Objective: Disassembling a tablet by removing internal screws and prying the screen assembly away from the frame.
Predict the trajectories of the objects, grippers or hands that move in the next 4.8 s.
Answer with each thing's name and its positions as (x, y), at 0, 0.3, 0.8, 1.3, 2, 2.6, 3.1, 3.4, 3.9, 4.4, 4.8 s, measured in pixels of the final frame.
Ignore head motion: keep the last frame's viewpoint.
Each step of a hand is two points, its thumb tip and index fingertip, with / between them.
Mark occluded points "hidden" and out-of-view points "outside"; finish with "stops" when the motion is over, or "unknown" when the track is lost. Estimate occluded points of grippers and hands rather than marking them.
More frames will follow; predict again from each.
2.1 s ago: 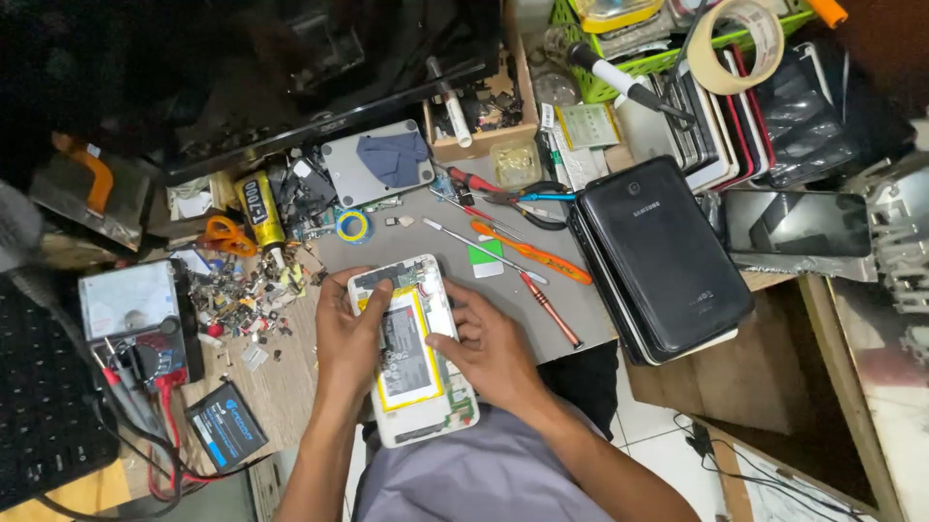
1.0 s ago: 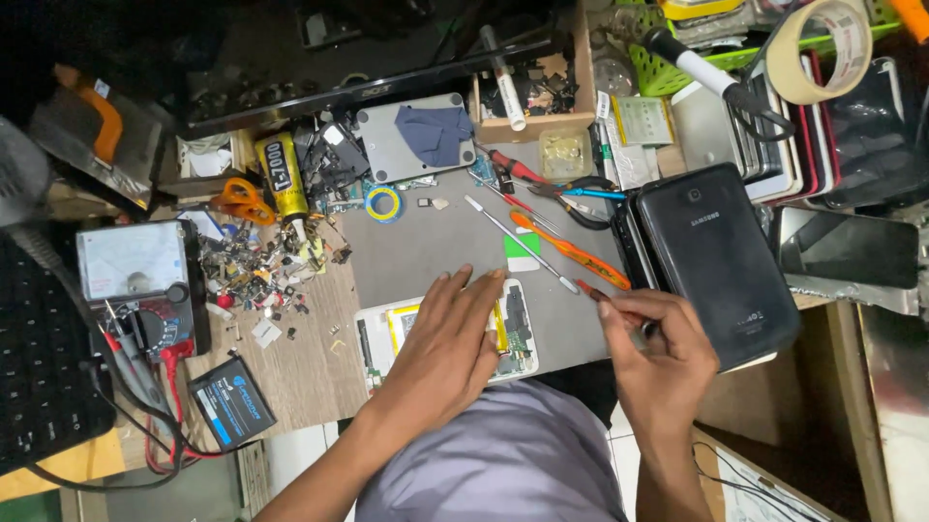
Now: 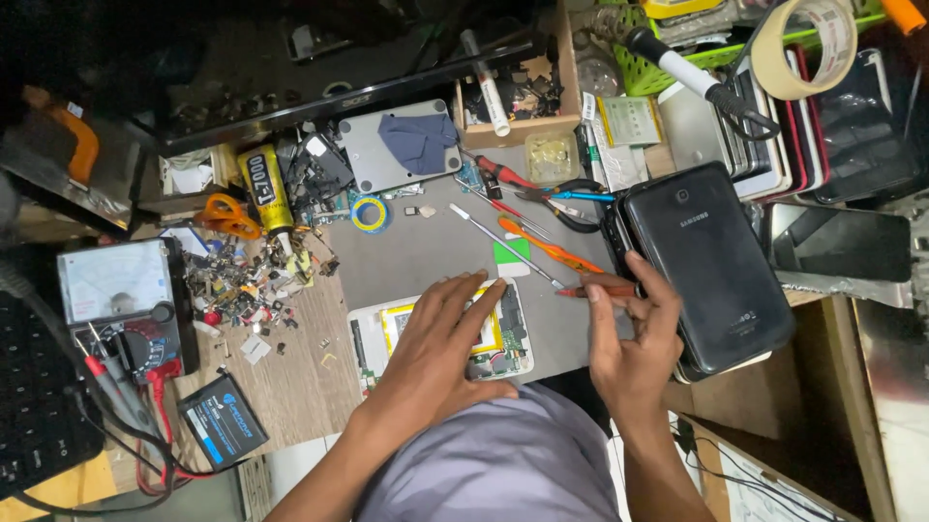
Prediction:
copper-red precision screwdriver: (599, 291) (594, 291) (590, 317) (614, 327) (584, 319) (529, 303) (522, 301) (520, 301) (512, 305) stops
left hand: (519, 397)/(500, 283) (520, 341)/(504, 296) (538, 315)/(530, 307) (540, 341)/(543, 333) (528, 341)/(524, 300) (482, 338)/(498, 328) (484, 340)/(499, 329) (482, 339)/(500, 329) (480, 340)/(498, 329) (467, 340)/(495, 319) (469, 339)/(500, 318)
right hand: (594, 293)/(634, 261) (590, 292)/(628, 258) (589, 318)/(641, 290) (623, 321)/(684, 285) (586, 326)/(652, 275) (524, 311)/(538, 265) (517, 306)/(534, 260) (512, 307)/(523, 261) (523, 308)/(522, 264) (526, 310)/(512, 270) (515, 308)/(503, 272)

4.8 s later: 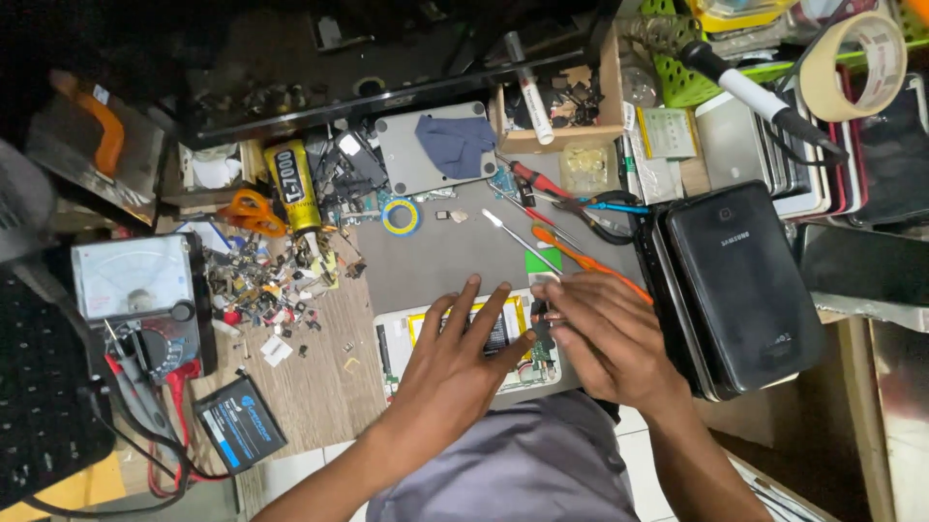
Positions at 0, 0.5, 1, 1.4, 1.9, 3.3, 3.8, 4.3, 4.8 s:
copper-red precision screwdriver: (555, 316) (546, 326) (544, 324) (542, 324) (543, 319) (626, 293) (621, 295) (619, 305) (615, 302)
left hand: (500, 350)/(533, 331) (510, 355)/(531, 333) (518, 357)/(532, 335) (511, 358)/(534, 332) (511, 353)/(534, 332) (547, 322)/(547, 296) (554, 306)/(556, 308) (547, 315)/(552, 307) (527, 333)/(519, 288)
right hand: (559, 325)/(549, 288) (547, 334)/(536, 304) (546, 328)/(546, 312) (553, 328)/(546, 311) (559, 328)/(552, 308) (614, 300)/(673, 257) (612, 302)/(684, 251) (604, 314)/(687, 260) (599, 311)/(675, 257)

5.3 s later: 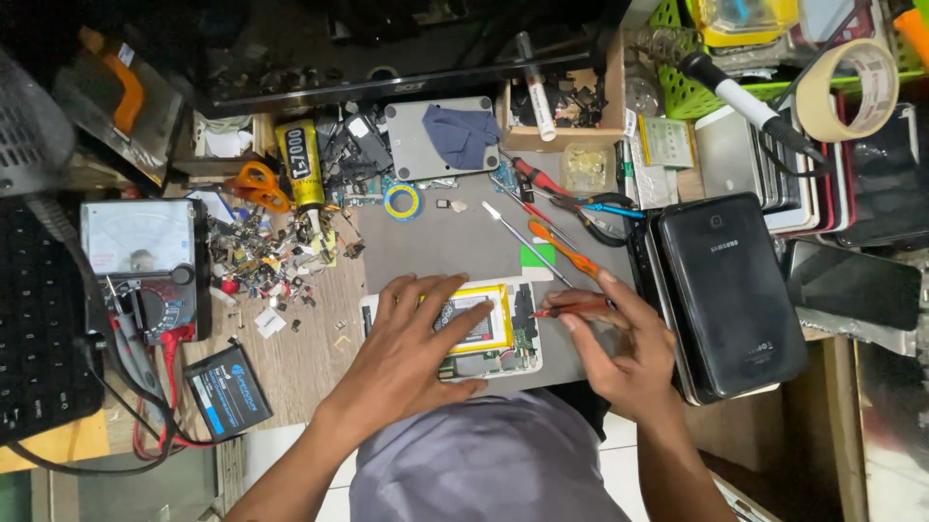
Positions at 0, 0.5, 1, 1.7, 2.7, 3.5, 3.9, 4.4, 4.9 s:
opened white tablet with yellow-edged battery: (451, 334) (435, 308) stops
copper-red precision screwdriver: (573, 309) (557, 277) (539, 283) (522, 287) (502, 287) (505, 284) (504, 282) (524, 282) (512, 282)
left hand: (482, 381)/(485, 308) (459, 359)/(473, 288) (469, 353)/(491, 301) stops
right hand: (568, 320)/(603, 272) (554, 287)/(587, 236) (527, 288)/(544, 244) (522, 291)/(526, 253) (513, 286)/(504, 267) (520, 288)/(506, 259) (520, 295)/(499, 267) (533, 285)/(522, 244) (525, 295)/(508, 264)

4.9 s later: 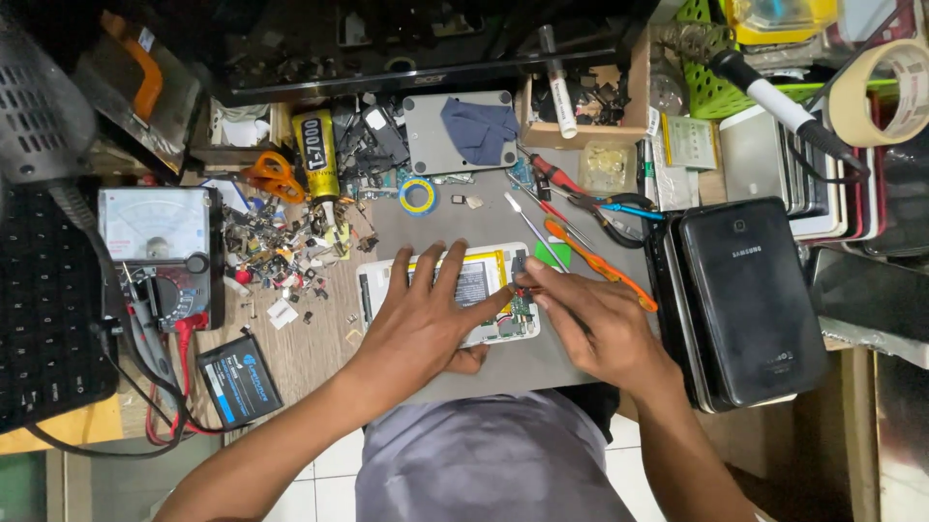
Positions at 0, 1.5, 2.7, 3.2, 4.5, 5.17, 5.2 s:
copper-red precision screwdriver: (528, 283) (604, 303) (614, 306) (587, 308) (604, 323) (600, 312) (600, 311)
left hand: (482, 344)/(507, 295) (522, 345)/(516, 289) (552, 321)/(546, 315) (537, 317)/(535, 310) (524, 339)/(522, 329) (514, 333)/(514, 321) (513, 334)/(514, 322)
right hand: (541, 297)/(525, 265) (605, 313)/(629, 262) (621, 313)/(679, 254) (587, 316)/(631, 264) (610, 334)/(684, 272) (603, 321)/(679, 249) (604, 321)/(680, 248)

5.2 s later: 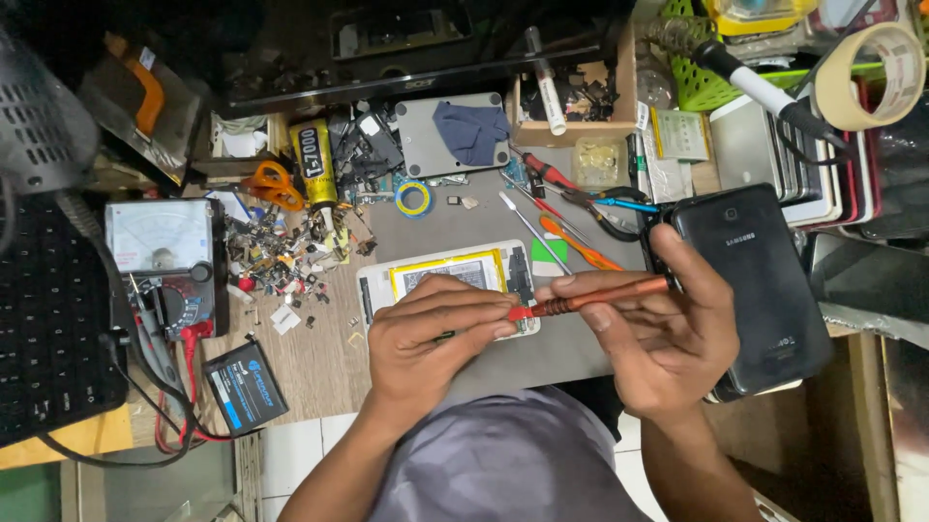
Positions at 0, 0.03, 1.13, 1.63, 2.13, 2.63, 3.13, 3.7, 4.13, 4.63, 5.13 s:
copper-red precision screwdriver: (592, 299) (591, 298) (598, 312) (598, 318) (594, 313) (592, 311) (593, 309) (616, 309) (625, 304) (636, 299) (640, 302)
left hand: (510, 325)/(509, 312) (509, 325)/(509, 313) (502, 329)/(507, 311) (501, 335)/(502, 318) (493, 326)/(509, 314) (497, 321)/(508, 310) (483, 317)/(500, 322) (516, 296)/(531, 293) (532, 280)/(544, 273) (539, 284)/(556, 278) (510, 341)/(510, 299)
right hand: (596, 308)/(664, 231) (597, 308)/(665, 230) (599, 324)/(679, 267) (602, 324)/(674, 287) (596, 317)/(664, 284) (596, 317)/(663, 282) (596, 315)/(658, 277) (616, 312)/(693, 299) (621, 311)/(680, 304) (632, 305)/(698, 292) (642, 309)/(704, 288)

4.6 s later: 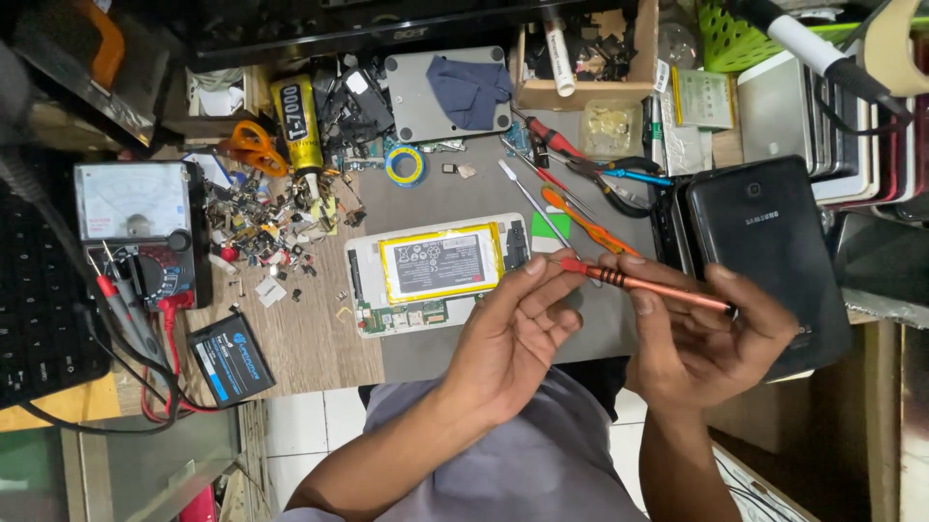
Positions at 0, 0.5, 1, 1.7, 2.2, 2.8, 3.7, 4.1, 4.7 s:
copper-red precision screwdriver: (646, 286) (650, 289) (621, 292) (608, 295) (601, 294) (596, 290) (571, 291) (560, 290) (554, 287)
left hand: (540, 264)/(559, 258) (507, 324)/(508, 280) (510, 321)/(521, 275) (510, 316)/(507, 274) (514, 318)/(515, 273) (516, 319)/(518, 284) (513, 321)/(527, 282) (511, 321)/(524, 283) (511, 315)/(520, 296)
right hand: (641, 292)/(717, 281) (651, 296)/(724, 277) (620, 300)/(682, 276) (609, 304)/(653, 271) (602, 304)/(639, 270) (598, 296)/(629, 259) (575, 294)/(597, 257) (567, 296)/(570, 254) (556, 293)/(561, 257)

